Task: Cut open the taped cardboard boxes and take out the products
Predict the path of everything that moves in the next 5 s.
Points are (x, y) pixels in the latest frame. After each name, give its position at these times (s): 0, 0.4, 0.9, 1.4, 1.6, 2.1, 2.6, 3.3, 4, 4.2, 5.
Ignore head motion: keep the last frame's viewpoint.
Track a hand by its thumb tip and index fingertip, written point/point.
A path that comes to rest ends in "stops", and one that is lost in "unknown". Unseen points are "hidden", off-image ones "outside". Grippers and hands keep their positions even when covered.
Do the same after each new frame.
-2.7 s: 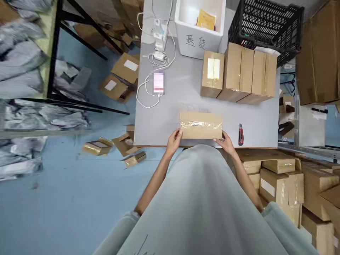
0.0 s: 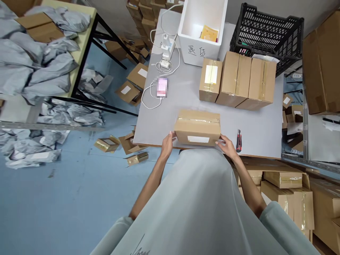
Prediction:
taped cardboard box with white label: (198, 128) (198, 126) (198, 125) (200, 124) (201, 124) (213, 122) (215, 123) (204, 128) (204, 127) (207, 126) (191, 124)
left hand: (170, 130)/(177, 132) (180, 125)/(180, 121) (175, 129)/(180, 131) (181, 122)/(180, 120) (183, 122)/(182, 120) (198, 124)/(195, 120) (198, 124)/(197, 120) (189, 133)/(189, 134) (188, 132)/(186, 125) (188, 128)/(187, 119) (180, 125)/(180, 122)
right hand: (216, 142)/(215, 133) (215, 127)/(215, 124) (211, 144)/(212, 134) (219, 126)/(219, 133) (220, 127)/(220, 134) (235, 126)/(234, 124) (228, 128)/(224, 124) (215, 141)/(214, 143) (222, 125)/(223, 121) (224, 134)/(226, 127) (203, 131)/(208, 122)

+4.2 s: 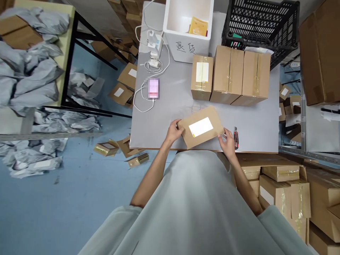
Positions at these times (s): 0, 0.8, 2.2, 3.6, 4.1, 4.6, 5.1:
taped cardboard box with white label: (201, 127) (184, 128) (181, 125) (191, 129) (191, 129) (191, 129) (189, 131)
small cardboard box with white labels: (202, 76) (202, 76) (202, 76) (200, 75) (214, 77) (223, 80) (223, 79)
large taped cardboard box: (228, 74) (228, 74) (228, 74) (227, 75) (241, 75) (249, 76) (249, 76)
large taped cardboard box: (255, 77) (255, 77) (255, 77) (256, 77) (268, 79) (277, 80) (277, 80)
left hand: (183, 130)/(181, 121) (172, 129)/(173, 125) (156, 123)/(165, 127) (198, 81)/(192, 80) (212, 84)/(207, 84) (218, 91)/(211, 89) (179, 120)/(173, 112)
right hand: (218, 135)/(221, 127) (196, 134)/(202, 123) (204, 131)/(208, 130) (259, 95)/(260, 97) (272, 99)/(270, 102) (256, 113)/(257, 114) (233, 140)/(235, 138)

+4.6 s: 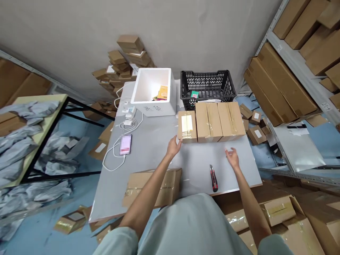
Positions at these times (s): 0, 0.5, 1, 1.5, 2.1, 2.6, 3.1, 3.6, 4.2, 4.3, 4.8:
taped cardboard box with white label: (153, 188) (152, 191) (149, 193) (145, 192) (146, 191) (148, 191) (149, 191) (155, 188) (153, 190) (153, 189) (172, 182)
red and black utility knife: (214, 178) (212, 177) (182, 177) (163, 176) (132, 195) (118, 204) (134, 198) (182, 188) (197, 180) (196, 179) (204, 179)
left hand: (183, 138)/(179, 136) (142, 180)/(138, 170) (135, 208)/(134, 178) (133, 205)/(134, 180) (133, 205)/(135, 179) (133, 205)/(135, 179) (133, 204)/(136, 179) (137, 201)/(137, 178) (167, 189)/(173, 169) (170, 186)/(179, 168) (160, 184)/(156, 160)
right hand: (225, 148)/(230, 147) (212, 181)/(215, 178) (181, 183)/(187, 177) (165, 183)/(171, 172) (144, 196)/(146, 187) (126, 204)/(130, 199) (146, 197)/(142, 193) (190, 189)/(188, 185) (197, 185)/(200, 177) (195, 186)/(198, 178) (199, 185)/(206, 178)

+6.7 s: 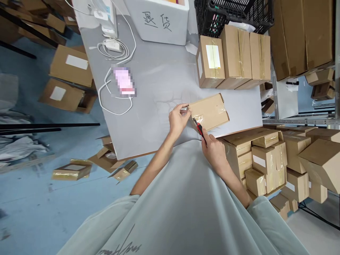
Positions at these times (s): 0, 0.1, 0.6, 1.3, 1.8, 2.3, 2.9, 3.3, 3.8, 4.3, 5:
taped cardboard box with white label: (209, 113) (209, 113) (210, 114) (212, 116) (213, 117) (216, 115) (211, 114) (211, 113) (204, 115) stops
red and black utility knife: (199, 128) (201, 130) (200, 127) (202, 130) (201, 130) (230, 127) (228, 120) (229, 120) (232, 126) (227, 124) (227, 121)
left hand: (190, 110)/(189, 106) (191, 111)/(190, 106) (192, 112)/(190, 107) (194, 113)/(192, 108) (193, 112)/(192, 107) (211, 113)/(212, 106) (224, 119)/(225, 111) (224, 128)/(224, 111) (213, 132)/(212, 114) (215, 132)/(214, 114) (215, 134)/(214, 116)
right hand: (205, 141)/(203, 128) (206, 141)/(204, 129) (205, 136)/(202, 124) (207, 141)/(203, 129) (210, 147)/(204, 134) (231, 138)/(231, 127) (229, 127)/(230, 118) (229, 129)/(231, 119) (233, 132)/(232, 122) (229, 132)/(227, 122) (230, 133)/(227, 120)

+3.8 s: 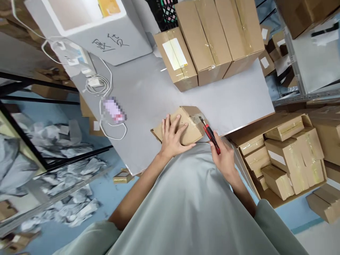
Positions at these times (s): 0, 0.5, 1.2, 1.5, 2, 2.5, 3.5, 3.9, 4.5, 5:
taped cardboard box with white label: (179, 127) (181, 127) (182, 128) (183, 129) (187, 132) (190, 132) (193, 131) stops
red and black utility knife: (210, 135) (205, 134) (203, 131) (201, 132) (207, 139) (213, 139) (215, 137) (215, 142) (215, 141) (217, 140)
left hand: (195, 143)/(188, 123) (197, 143)/(191, 123) (199, 146)/(192, 125) (199, 148)/(193, 129) (201, 152)/(198, 134) (204, 149)/(201, 132) (206, 147)/(202, 132) stops
right hand: (212, 144)/(211, 130) (208, 144)/(205, 131) (208, 145)/(203, 129) (208, 149)/(200, 132) (215, 159)/(207, 143) (217, 157)/(211, 139) (219, 155)/(214, 140) (222, 162)/(214, 143) (220, 158)/(214, 143) (222, 156)/(216, 139)

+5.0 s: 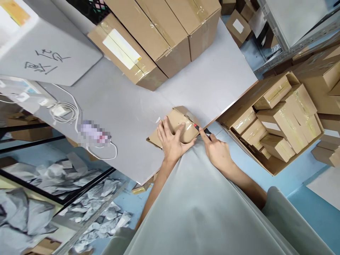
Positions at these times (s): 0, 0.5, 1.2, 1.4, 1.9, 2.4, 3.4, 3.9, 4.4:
taped cardboard box with white label: (174, 129) (173, 130) (173, 130) (172, 130) (171, 130) (159, 143) (162, 135) (159, 136) (163, 138)
red and black utility knife: (200, 129) (206, 131) (197, 128) (195, 126) (205, 125) (181, 112) (156, 144) (150, 145) (164, 140)
left hand: (194, 139)/(183, 125) (193, 139)/(183, 124) (194, 140)/(183, 125) (194, 140)/(183, 125) (190, 141)/(179, 125) (160, 162)/(149, 152) (150, 152)/(153, 152) stops
right hand: (208, 143)/(198, 128) (210, 137)/(206, 126) (203, 138)/(197, 125) (201, 136)/(196, 124) (208, 133)/(206, 123) (177, 117)/(187, 119) (159, 147)/(158, 141) (151, 148)/(152, 141) (169, 140)/(170, 136)

